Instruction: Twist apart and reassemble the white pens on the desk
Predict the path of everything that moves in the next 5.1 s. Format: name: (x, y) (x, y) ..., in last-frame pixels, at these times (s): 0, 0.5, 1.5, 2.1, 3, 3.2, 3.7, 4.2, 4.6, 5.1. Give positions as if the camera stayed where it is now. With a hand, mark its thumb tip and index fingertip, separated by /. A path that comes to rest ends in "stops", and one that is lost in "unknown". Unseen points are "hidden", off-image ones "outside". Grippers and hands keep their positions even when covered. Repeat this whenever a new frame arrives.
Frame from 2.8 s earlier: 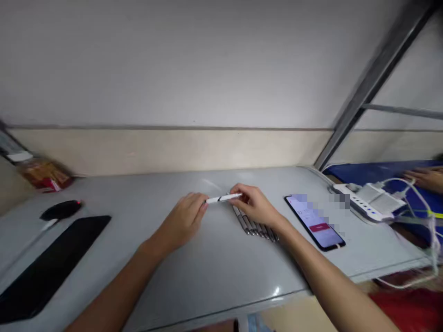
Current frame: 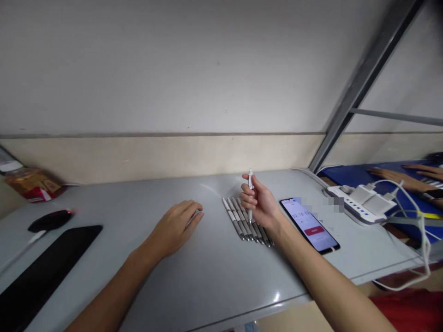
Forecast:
white pen with grey grip: (251, 196) (250, 199) (223, 210) (226, 215) hidden hidden hidden hidden hidden hidden
bunch of white pens: (245, 224) (245, 224) (245, 224) (245, 224) (233, 217) (230, 219) (233, 223) (225, 221) (182, 188) (180, 199)
left hand: (201, 215)/(202, 216) (202, 216)/(202, 220) (190, 215)/(197, 210) (193, 216)/(199, 212) (196, 216)/(201, 213) (196, 216)/(201, 212) (194, 216)/(201, 213) (200, 214)/(203, 209) (216, 221)/(212, 193) (216, 216)/(216, 195)
right hand: (251, 175)/(245, 178) (250, 176)/(245, 171) (218, 214)/(213, 203) (219, 216)/(223, 206) (228, 214)/(229, 206) (229, 218)/(227, 206) (236, 213)/(224, 198) (223, 207)/(218, 189) (197, 190)/(203, 164) (191, 203)/(203, 176)

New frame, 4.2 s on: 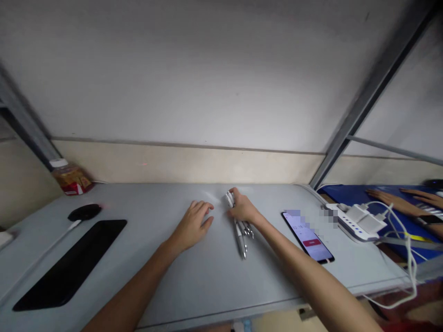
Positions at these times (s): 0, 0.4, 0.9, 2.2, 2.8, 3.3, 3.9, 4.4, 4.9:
bunch of white pens: (239, 222) (218, 194) (217, 201) (215, 212) (212, 216) (211, 219) (209, 218) (209, 220) (203, 224)
white pen with grey grip: hidden hidden hidden hidden hidden (215, 225) (234, 234) (236, 233) (238, 232)
left hand: (212, 217)/(215, 213) (227, 224)/(225, 199) (228, 220)/(228, 201) (224, 233)/(222, 217) (225, 220)/(223, 218) (222, 216)/(220, 219) (221, 216)/(218, 220) (217, 215)/(213, 216) (207, 211)/(200, 208)
right hand: (232, 213)/(228, 196) (214, 196)/(221, 174) (208, 207)/(220, 185) (200, 223)/(200, 202) (216, 202)/(212, 197) (220, 203)/(216, 208) (216, 206)/(216, 217) (215, 210)/(219, 219) (218, 213)/(214, 209)

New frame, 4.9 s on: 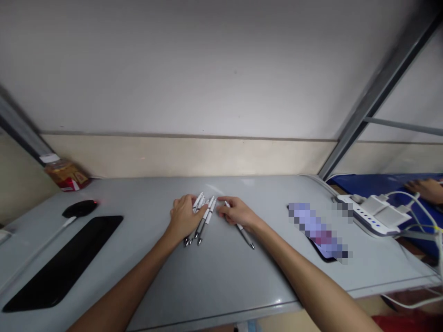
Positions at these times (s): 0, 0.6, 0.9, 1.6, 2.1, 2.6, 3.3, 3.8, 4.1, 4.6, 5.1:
bunch of white pens: (199, 219) (198, 223) (198, 222) (197, 222) (198, 221) (198, 222) (195, 223) (190, 229) (187, 230) (195, 229) (195, 229)
left hand: (206, 205)/(199, 202) (199, 204)/(202, 197) (200, 206)/(204, 201) (201, 205)/(199, 199) (200, 206)/(198, 205) (197, 206)/(199, 203) (199, 209)/(201, 202) (198, 209)/(196, 207) (188, 209)/(193, 196) (187, 210)/(193, 201) (186, 203)/(190, 197)
right hand: (217, 208)/(214, 203) (214, 218)/(212, 203) (214, 221)/(210, 204) (210, 218)/(214, 207) (209, 219)/(206, 208) (209, 219)/(208, 207) (208, 223)/(205, 212) (203, 232)/(202, 217) (205, 230)/(203, 210) (206, 230)/(204, 209) (207, 227)/(205, 207)

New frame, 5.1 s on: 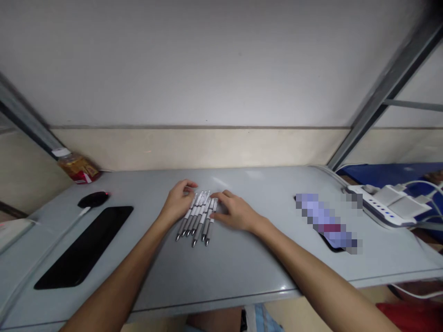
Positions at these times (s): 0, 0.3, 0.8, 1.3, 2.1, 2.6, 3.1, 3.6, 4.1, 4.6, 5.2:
white pen with grey grip: hidden hidden (249, 210) (236, 199) (226, 196) (221, 194) (226, 202) (226, 202) (227, 203) (229, 198) (223, 190)
left hand: (192, 194)/(196, 188) (195, 194)/(199, 188) (208, 195)/(210, 193) (230, 213)/(232, 203) (217, 199)/(219, 201) (212, 197)/(213, 204) (222, 206)/(224, 206) (220, 205)/(223, 208) (222, 205)/(222, 210) (222, 204)/(230, 199) (216, 195)/(223, 191)
right hand: (213, 216)/(211, 198) (215, 215)/(212, 198) (231, 185)/(229, 179) (241, 180)/(242, 170) (242, 188)/(242, 208) (236, 195)/(232, 195) (236, 205)/(230, 200) (232, 205)/(229, 202) (232, 205)/(229, 203) (235, 201)/(232, 198) (248, 180)/(240, 182)

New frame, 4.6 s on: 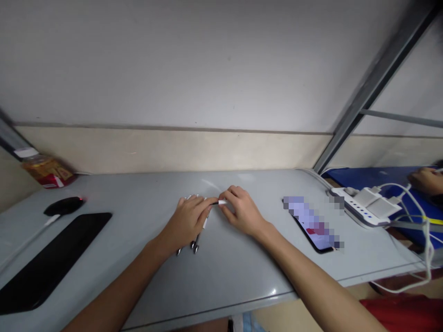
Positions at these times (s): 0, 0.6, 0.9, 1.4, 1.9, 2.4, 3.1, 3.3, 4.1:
white pen with grey grip: (217, 203) (211, 194) (213, 195) (214, 204) stops
left hand: (210, 209)/(219, 203) (204, 200)/(211, 195) (205, 202)/(214, 196) (211, 207)/(210, 211) (212, 210)/(210, 215) (209, 207)/(208, 211) (209, 210)/(212, 211) (210, 210)/(212, 213) (206, 207)/(209, 210)
right hand: (223, 205)/(221, 202) (237, 184)/(229, 186) (230, 193)/(225, 192) (217, 207)/(214, 205) (217, 207)/(213, 209) (224, 205)/(223, 204) (223, 202)/(229, 215) (223, 205)/(223, 209) (226, 204)/(228, 210)

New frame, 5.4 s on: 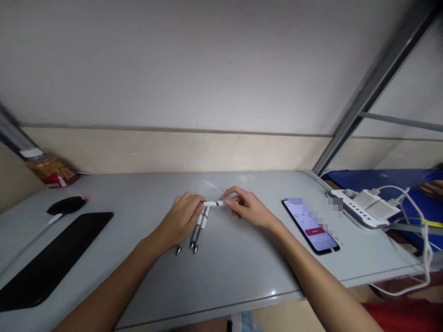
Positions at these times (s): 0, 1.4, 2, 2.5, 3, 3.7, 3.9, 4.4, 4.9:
white pen with grey grip: (212, 204) (210, 208) (252, 196) (251, 199) (251, 201) (255, 218) (256, 219) hidden hidden
white pen with grey grip: hidden hidden hidden hidden hidden (201, 223) (201, 222) (211, 221) (215, 219)
left hand: (204, 207)/(208, 207) (198, 207)/(199, 216) (208, 214)/(212, 208) (206, 215)/(211, 209) (203, 213)/(210, 208) (203, 213)/(208, 208) (204, 214)/(206, 210) (213, 225)/(207, 225) (214, 219)/(212, 223)
right hand: (226, 204)/(225, 202) (224, 207)/(227, 218) (253, 178)/(251, 175) (251, 178)/(252, 176) (250, 179)/(248, 179) (244, 201)/(246, 200) (244, 202)/(244, 196) (221, 220)/(216, 208) (217, 222)/(215, 219)

